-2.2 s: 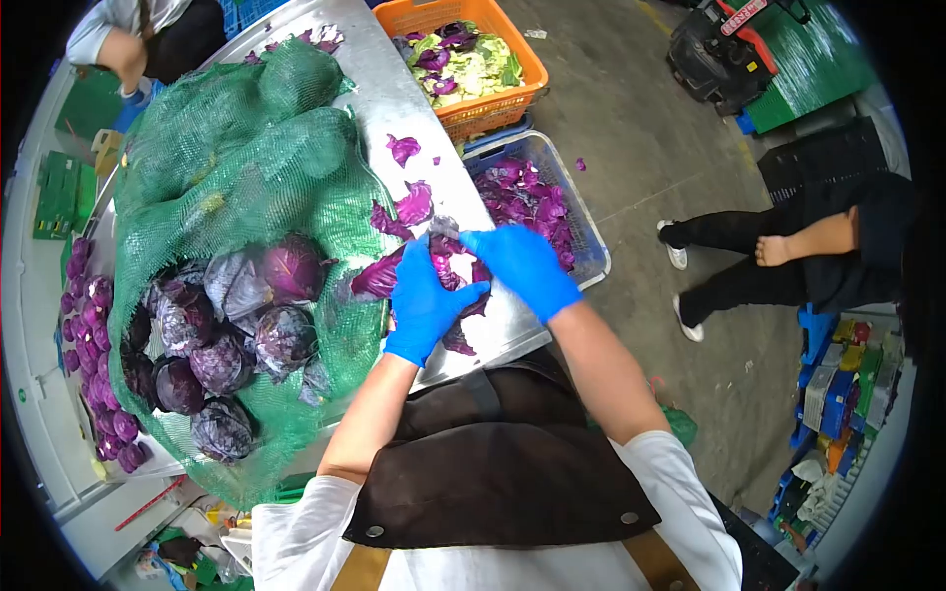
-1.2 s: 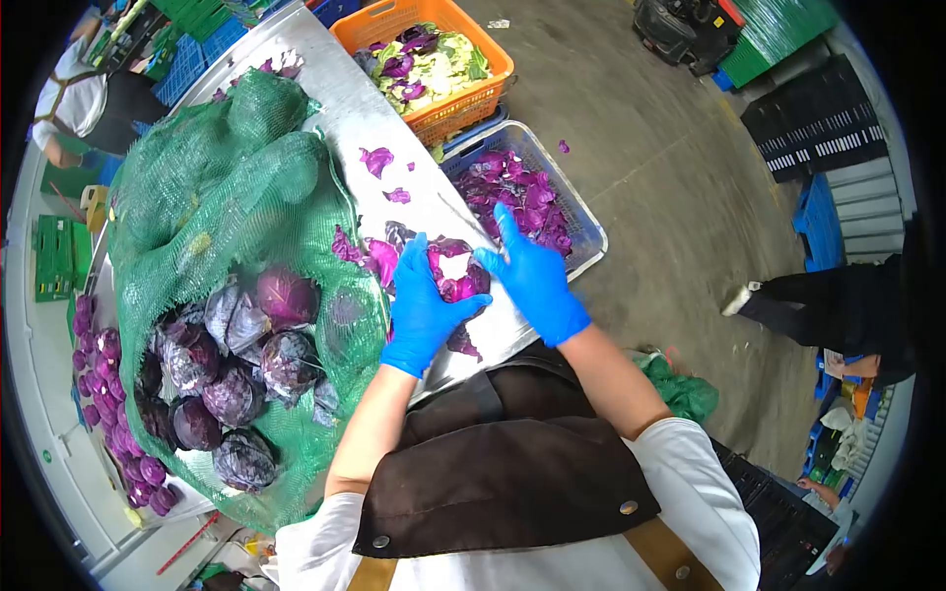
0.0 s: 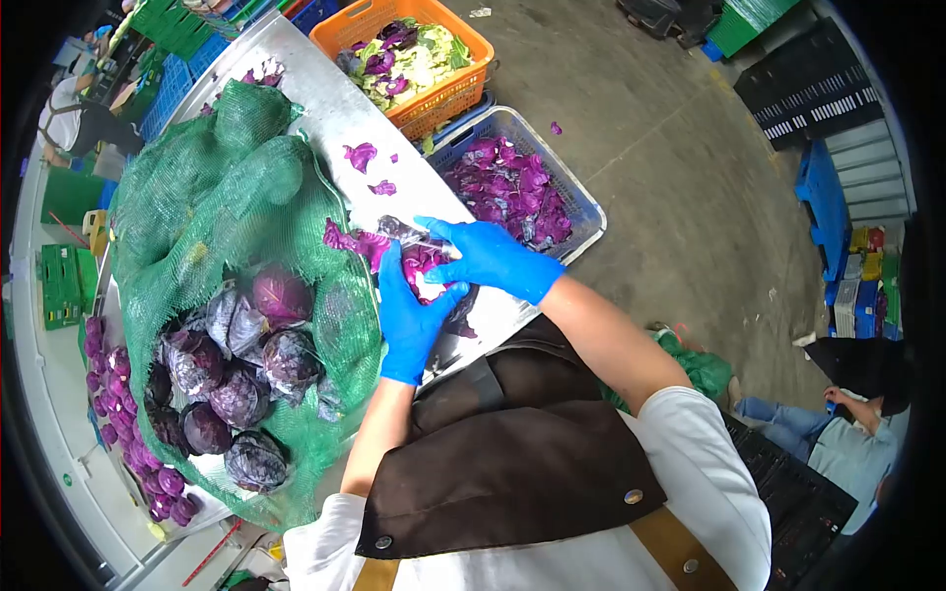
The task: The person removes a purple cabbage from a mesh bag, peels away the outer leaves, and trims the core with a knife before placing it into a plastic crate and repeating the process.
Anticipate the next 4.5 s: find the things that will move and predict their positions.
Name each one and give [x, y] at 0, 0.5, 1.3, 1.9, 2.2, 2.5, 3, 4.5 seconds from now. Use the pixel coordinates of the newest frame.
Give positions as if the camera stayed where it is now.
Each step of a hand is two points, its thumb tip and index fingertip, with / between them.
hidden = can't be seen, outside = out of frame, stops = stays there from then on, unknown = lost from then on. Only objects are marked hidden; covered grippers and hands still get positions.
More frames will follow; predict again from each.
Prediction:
purple cabbage: [424, 275] [431, 295] [440, 289] [416, 306] [418, 286] [417, 290] [426, 266] [410, 303]
small knife: [417, 235] [453, 210] [467, 239] [428, 254] [426, 250] [474, 232] [508, 204] [453, 211]
left hand: [463, 294]/[391, 245] [453, 319]/[400, 266] [457, 305]/[420, 259] [430, 313]/[387, 268] [428, 280]/[394, 255] [410, 289]/[390, 256] [440, 275]/[390, 240] [357, 303]/[379, 283]
right hand: [432, 272]/[426, 213] [453, 229]/[463, 218] [463, 253]/[470, 247] [435, 302]/[441, 265] [437, 289]/[439, 259] [489, 260]/[486, 254] [516, 229]/[514, 220] [438, 218]/[435, 204]

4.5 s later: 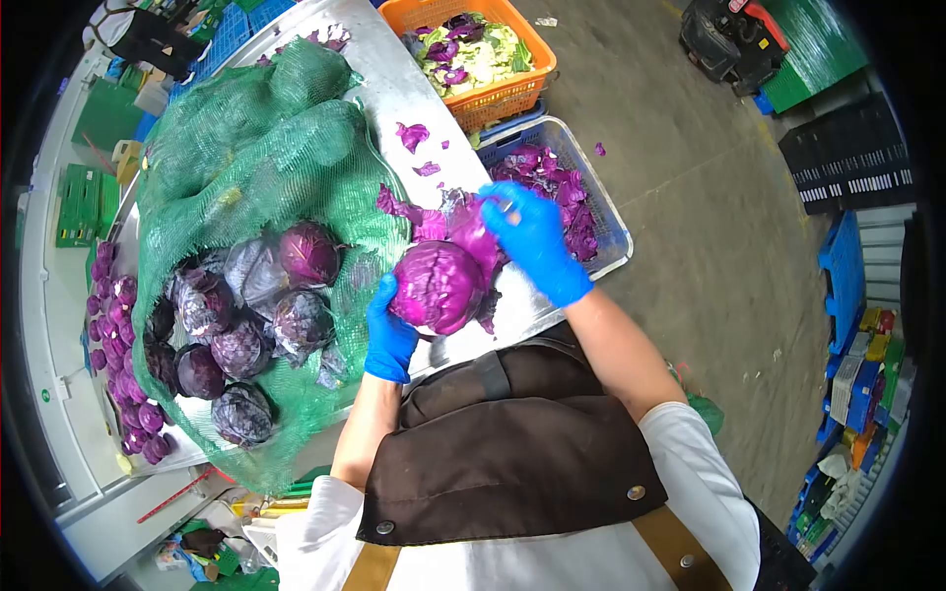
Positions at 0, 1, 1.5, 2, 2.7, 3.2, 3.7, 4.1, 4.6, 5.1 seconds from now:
purple cabbage: [436, 287] [425, 348] [418, 301] [432, 297] [364, 343] [187, 459] hidden hidden hidden hidden
purple cabbage: [301, 321] [301, 321] [301, 321] [301, 321] [301, 321] [301, 321] [301, 321] [302, 323] [336, 321] [465, 268]
small knife: [500, 205] [406, 275] [516, 150] [434, 257] [454, 252] [535, 191] [411, 265] [395, 338] [479, 311] [495, 275]
left hand: [385, 276]/[409, 261] [429, 318]/[442, 294] [443, 309]/[418, 276] [468, 325]/[434, 281] [359, 324]/[380, 288] [182, 469]/[171, 456] [172, 396]/[174, 375] [279, 333]/[306, 324] [356, 352]/[297, 306] [476, 306]/[447, 236]
right hand: [484, 209]/[483, 195] [447, 319]/[421, 289] [486, 187]/[493, 166] [472, 293]/[464, 275] [446, 281]/[442, 278] [520, 219]/[520, 203] [401, 289]/[399, 277] [384, 347]/[378, 332] [462, 321]/[456, 305] [498, 293]/[506, 287]

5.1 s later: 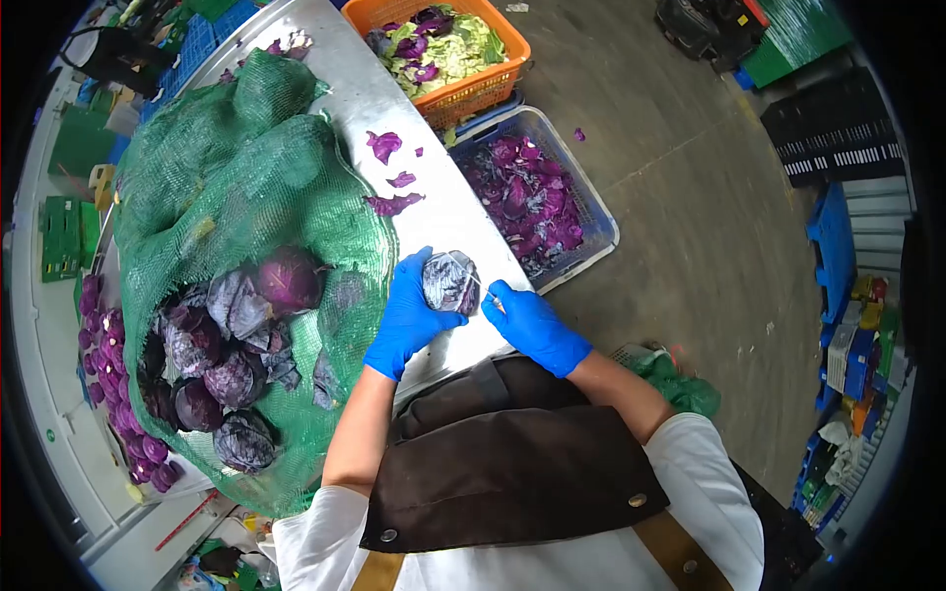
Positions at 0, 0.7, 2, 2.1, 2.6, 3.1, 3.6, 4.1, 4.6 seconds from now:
purple cabbage: [449, 282] [443, 286] [463, 260] [475, 267] [457, 270] [453, 270] [463, 278] [459, 260] [461, 275]
small knife: [480, 288] [468, 267] [463, 241] [461, 242] [451, 247] [440, 252] [494, 213] [454, 234] [505, 198]
left hand: [463, 322]/[428, 252] [456, 323]/[423, 254] [498, 284]/[439, 227] [501, 290]/[440, 234] [467, 299]/[415, 238] [485, 293]/[431, 233] [468, 311]/[433, 237] [504, 273]/[442, 216] [482, 311]/[435, 245]
right hand: [485, 306]/[493, 299] [477, 294]/[463, 261] [477, 262]/[490, 224] [497, 231]/[505, 221] [466, 258]/[473, 239] [460, 274]/[464, 234] [484, 234]/[488, 195] [470, 263]/[486, 233] [506, 228]/[521, 215]

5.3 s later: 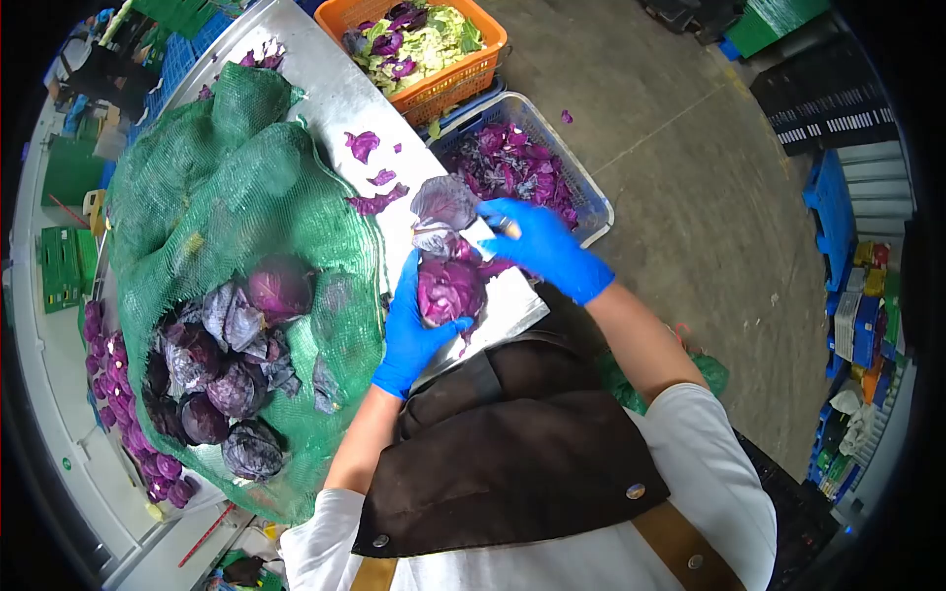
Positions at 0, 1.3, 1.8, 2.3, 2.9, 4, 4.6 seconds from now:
purple cabbage: [449, 293] [423, 281] [421, 277] [433, 273] [442, 256] [443, 280] [449, 272]
small knife: [488, 220] [470, 250] [422, 269] [451, 247] [440, 235] [440, 234] hidden
left hand: [473, 324]/[418, 252] [421, 283]/[394, 250] [402, 264]/[396, 242] [446, 319]/[392, 271] [483, 269]/[419, 218] [467, 317]/[407, 252] [480, 305]/[417, 252]
right hand: [479, 245]/[483, 213] [464, 268]/[465, 254] [452, 285]/[442, 263] [447, 299]/[445, 240] [470, 261]/[478, 226] [447, 265]/[451, 253] [452, 285]/[459, 248]

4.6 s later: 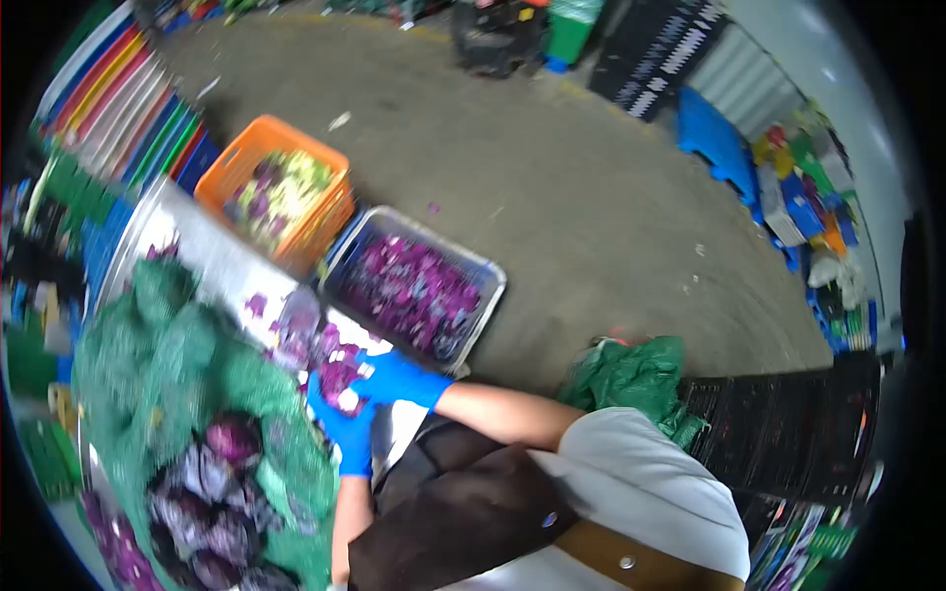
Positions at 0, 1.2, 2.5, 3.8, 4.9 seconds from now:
purple cabbage: [343, 380] [343, 392] [335, 392] [307, 438] outside
small knife: hidden [366, 341] [319, 382] [308, 329] [370, 379]
left hand: [377, 397]/[314, 373] [366, 421]/[310, 368] [365, 420]/[310, 367] [270, 463]/[285, 417] outside/[205, 588]
right hand: [352, 390]/[351, 359] [375, 357]/[389, 358] [334, 393]/[332, 375] [324, 366]/[315, 335] [355, 365]/[351, 364]

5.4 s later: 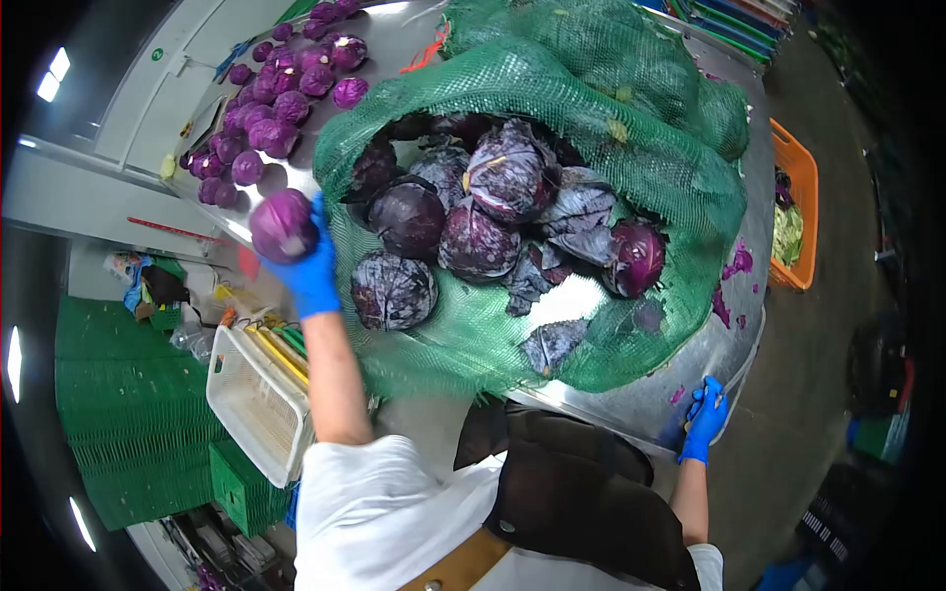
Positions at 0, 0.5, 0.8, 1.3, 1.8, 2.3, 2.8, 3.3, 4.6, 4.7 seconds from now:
purple cabbage: [634, 257] [634, 257] [634, 257] [602, 303] [645, 329] [699, 368] [700, 366] [718, 393] [713, 402] [709, 397]
small knife: [695, 406] [733, 369] [732, 369] [721, 383] [724, 400] [715, 407] [703, 389] [741, 401] [765, 389] [734, 397]
left hand: [262, 235]/[289, 198] [290, 183]/[300, 157] [654, 285]/[653, 255] [605, 335]/[609, 267] [652, 352]/[643, 283] [716, 383]/[698, 333] [713, 383]/[696, 333] [711, 427]/[737, 361] [704, 434]/[745, 369] [700, 426]/[736, 354]
right hand: [711, 385]/[708, 379] [706, 382]/[705, 379] [706, 384]/[704, 380] [709, 383]/[706, 380] [715, 399]/[719, 391] [709, 416]/[710, 415] [697, 399]/[701, 401] [726, 432]/[753, 399] [752, 400]/[770, 383] [725, 411]/[743, 382]

